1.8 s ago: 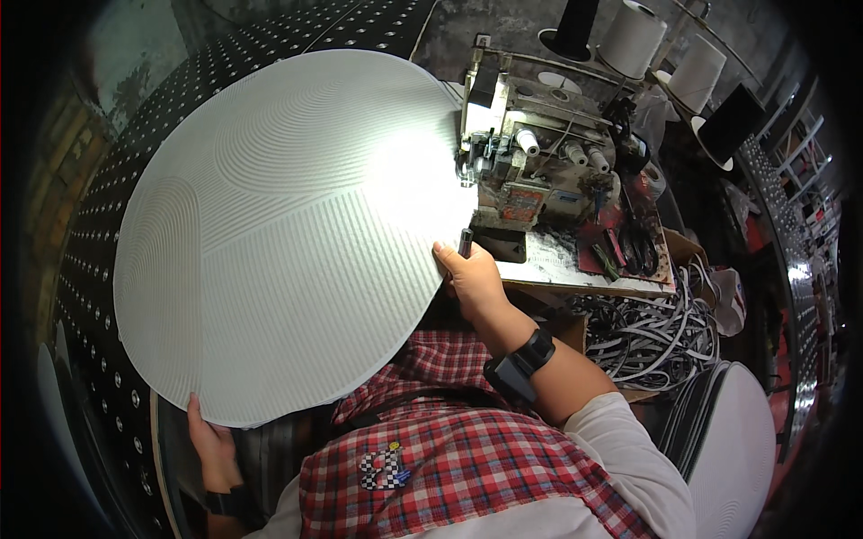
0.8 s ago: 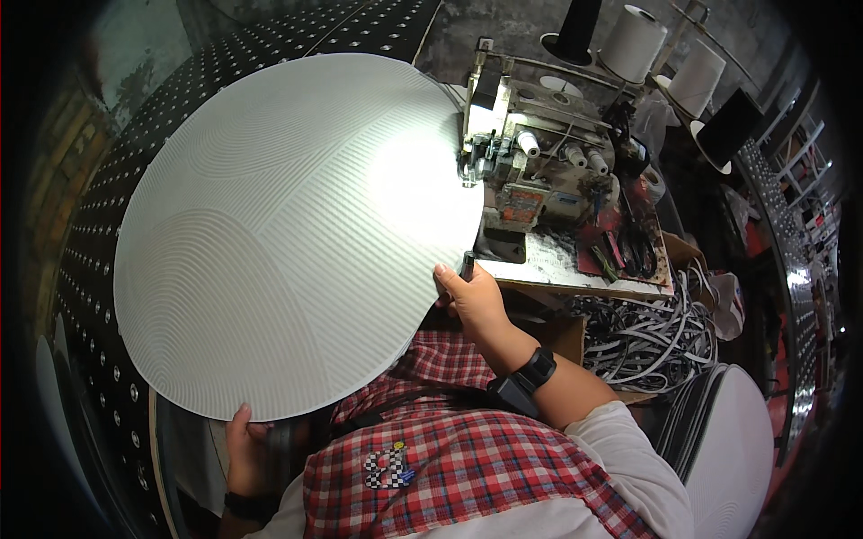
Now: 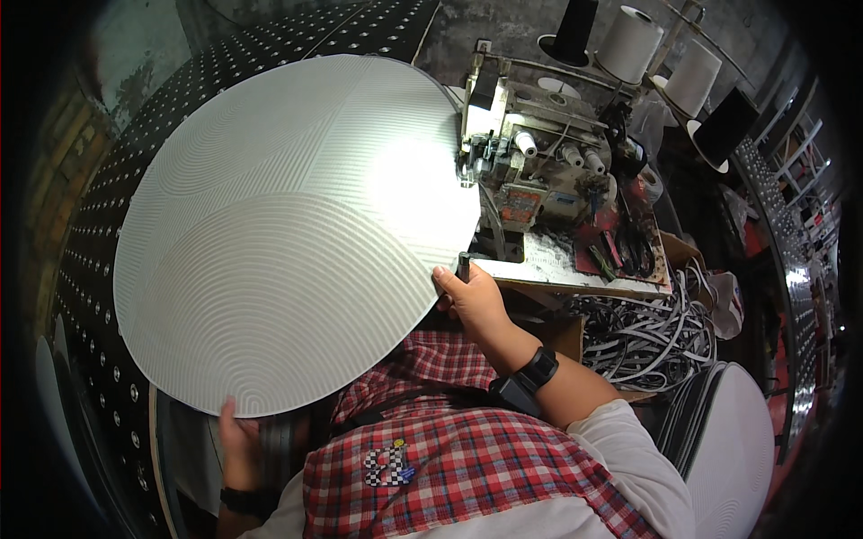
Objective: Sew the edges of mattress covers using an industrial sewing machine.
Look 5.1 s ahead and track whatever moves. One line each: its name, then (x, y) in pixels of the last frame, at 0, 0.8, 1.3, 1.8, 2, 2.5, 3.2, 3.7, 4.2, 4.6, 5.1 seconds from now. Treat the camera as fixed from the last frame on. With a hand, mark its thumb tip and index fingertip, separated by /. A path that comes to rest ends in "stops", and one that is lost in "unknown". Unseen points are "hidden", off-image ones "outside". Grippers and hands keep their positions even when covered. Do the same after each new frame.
small dark thread snips: (464, 267) (459, 269) (476, 273) (525, 303) hidden hidden hidden hidden hidden hidden hidden
long gray fabric offcut strip: (495, 232) (495, 232) (495, 232) (514, 299) (517, 313) (504, 272) (588, 305) (617, 306) (595, 310) (554, 304) (529, 311)
left hand: (227, 399)/(236, 383) (214, 396)/(216, 376) (239, 405)/(243, 384) (216, 393)/(221, 377) (229, 401)/(234, 382) (234, 395)/(243, 379) (221, 385)/(228, 368) (248, 399)/(260, 381) (248, 414)/(258, 398) (240, 409)/(246, 392) (249, 400)/(257, 381)
right hand: (436, 269)/(438, 276) (434, 273)/(436, 283) (452, 272)/(450, 284) (513, 306)/(517, 311) (554, 311)/(559, 309) (526, 285)/(531, 282) (665, 332)/(664, 336) (692, 344)/(693, 348) (689, 307)/(694, 307) (575, 309)/(576, 306) (521, 298)/(521, 279)

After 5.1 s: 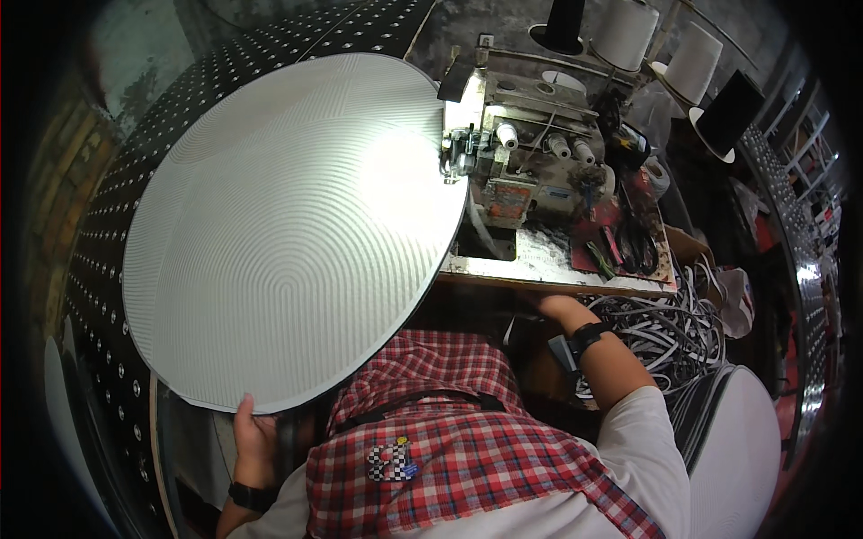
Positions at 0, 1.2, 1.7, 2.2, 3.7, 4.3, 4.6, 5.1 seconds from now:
round gray ribbed cover: (290, 229) (292, 222) (293, 222) (293, 219) (284, 186) (262, 134) (259, 153) (263, 152)
small dark thread snips: hidden hidden hidden hidden hidden (510, 333) (446, 250) (416, 162)
long gray fabric offcut strip: (526, 310) (580, 304) (593, 307) (593, 307) (603, 313) hidden hidden hidden
left hand: (243, 396)/(252, 378) (196, 371)/(204, 359) (260, 377)/(268, 361) (322, 353)/(339, 360) (383, 219)/(377, 212) (320, 159)/(333, 203) (394, 174)/(394, 164) (393, 139)/(395, 137)
right hand: (519, 296)/(520, 276) (621, 326)/(627, 322) (652, 341)/(654, 344) (631, 319)/(632, 319) (641, 333)/(644, 332) (505, 343)/(514, 327) (437, 267)/(444, 256) (424, 140)/(401, 175)

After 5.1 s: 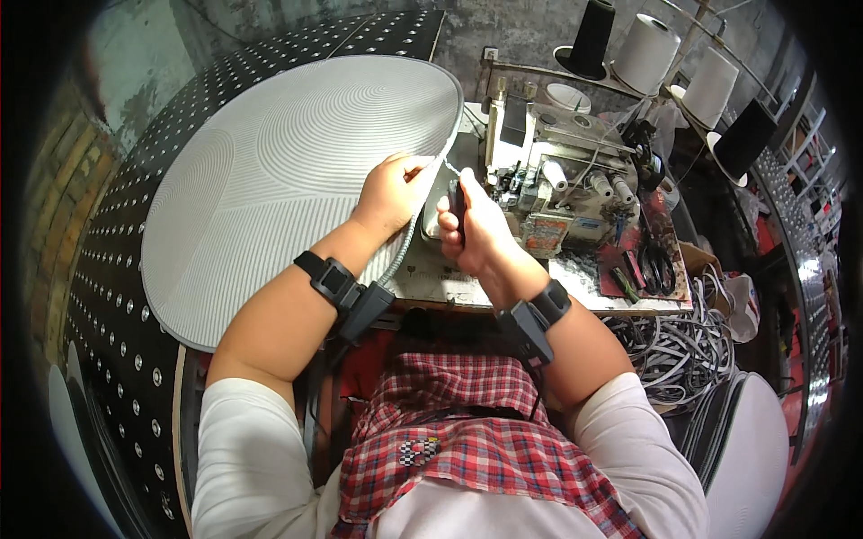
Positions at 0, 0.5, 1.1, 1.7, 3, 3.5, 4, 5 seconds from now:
round gray ribbed cover: (290, 182) (298, 179) (299, 177) (275, 189) hidden (749, 503) (747, 455) (747, 455)
small dark thread snips: (457, 195) (453, 190) (453, 189) (447, 180) hidden hidden (748, 341) (386, 279)
left hand: (432, 171)/(431, 168) (433, 177)/(435, 173) (429, 175)/(432, 168) (364, 161)/(380, 150) unknown
right hand: (464, 172)/(442, 210) (461, 177)/(445, 190) (459, 177)/(447, 192) (412, 170)/(424, 179) unknown

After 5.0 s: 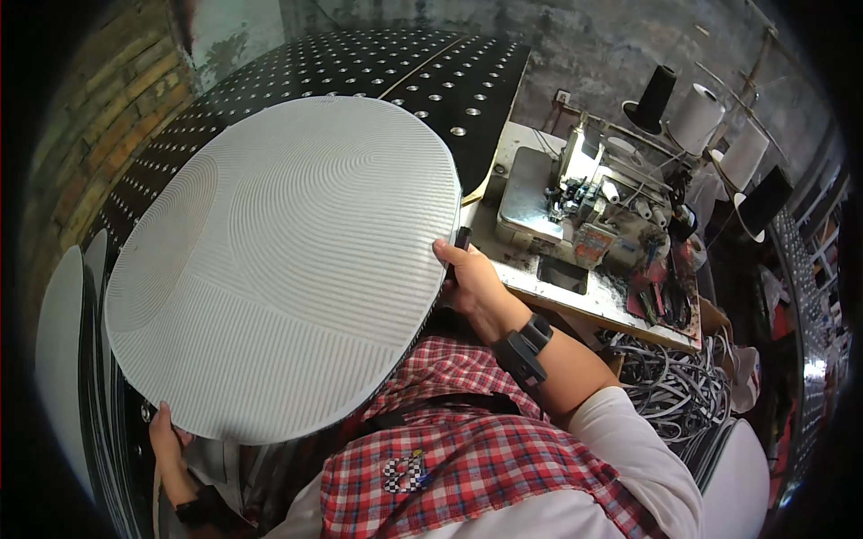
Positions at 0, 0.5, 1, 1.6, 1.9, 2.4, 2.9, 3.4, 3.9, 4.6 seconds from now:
round gray ribbed cover: (283, 263) (377, 226) (385, 225) (388, 226) (391, 226) (397, 222) stops
small dark thread snips: (461, 241) (546, 261) (546, 259) (548, 258) (546, 264) (540, 275) (535, 286) stops
left hand: (160, 400)/(176, 414) (201, 320)/(206, 317) (206, 322)/(208, 321) (215, 338)/(222, 338) (231, 348)/(240, 344) (281, 360)/(291, 350) (270, 353)/(274, 340) (275, 361)/(278, 344) (263, 354)/(265, 340) (267, 348)/(273, 336)
right hand: (439, 241)/(435, 244) (525, 254)/(513, 250) (526, 253)/(521, 252) (531, 251)/(525, 257) (528, 255)/(522, 262) (520, 270)/(514, 278) (514, 282)/(510, 291) stops

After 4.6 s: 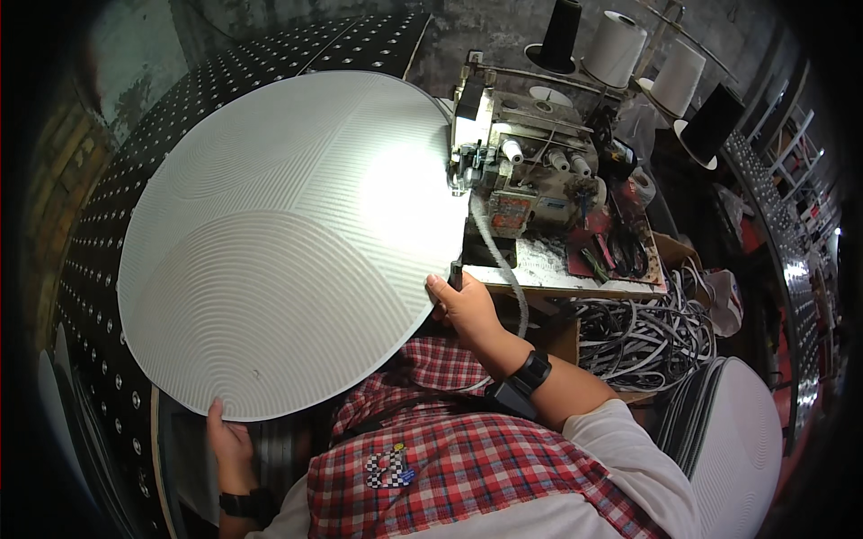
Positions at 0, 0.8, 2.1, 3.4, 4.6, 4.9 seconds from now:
small dark thread snips: (456, 276) (451, 280) (451, 282) (512, 310) (487, 363) (481, 374)
long gray fabric offcut strip: (510, 276) (510, 276) (510, 276) (494, 369) (439, 356) (443, 360)
left hand: (214, 400)/(219, 385) (224, 397)/(232, 383) (218, 401)/(219, 384) (225, 407)/(233, 392) (217, 396)/(230, 387) (239, 397)/(242, 379)
right hand: (430, 278)/(433, 287) (426, 283)/(430, 296) (429, 284)/(430, 298) (509, 316)/(511, 306) (484, 390)/(476, 376) (490, 384)/(487, 367)

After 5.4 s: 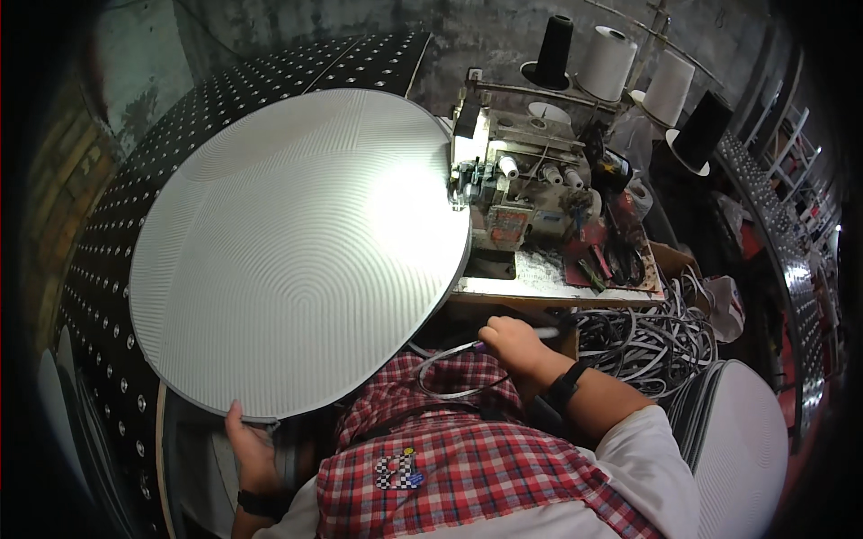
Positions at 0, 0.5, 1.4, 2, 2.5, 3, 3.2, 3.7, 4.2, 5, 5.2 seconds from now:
round gray ribbed cover: (297, 251) (297, 253) (304, 245) (304, 236) (300, 230) (303, 198) (306, 189) (303, 172) (293, 167) (302, 164) (305, 163)
small dark thread snips: (472, 364) (457, 337) (425, 328) (438, 283) (449, 249) (433, 215) (428, 212) (577, 259) (672, 296) (428, 191) (434, 191)
long gray fabric offcut strip: (445, 361) (431, 351) (421, 374) (430, 347) (432, 314) (423, 298) (436, 293) hidden hidden hidden hidden
left hand: (236, 404)/(244, 389) (239, 401)/(244, 385) (316, 378)/(327, 376) (364, 329)/(380, 329) (390, 294)/(397, 292) (368, 251)/(386, 259) (360, 235)/(378, 245) (358, 244)/(373, 265) (409, 184)/(414, 169) stops
right hand: (491, 343)/(488, 339) (461, 346)/(449, 332) (402, 330)/(404, 338) (417, 276)/(413, 285) (429, 243)/(425, 253) (412, 216)/(412, 229) (412, 213)/(409, 231) unknown

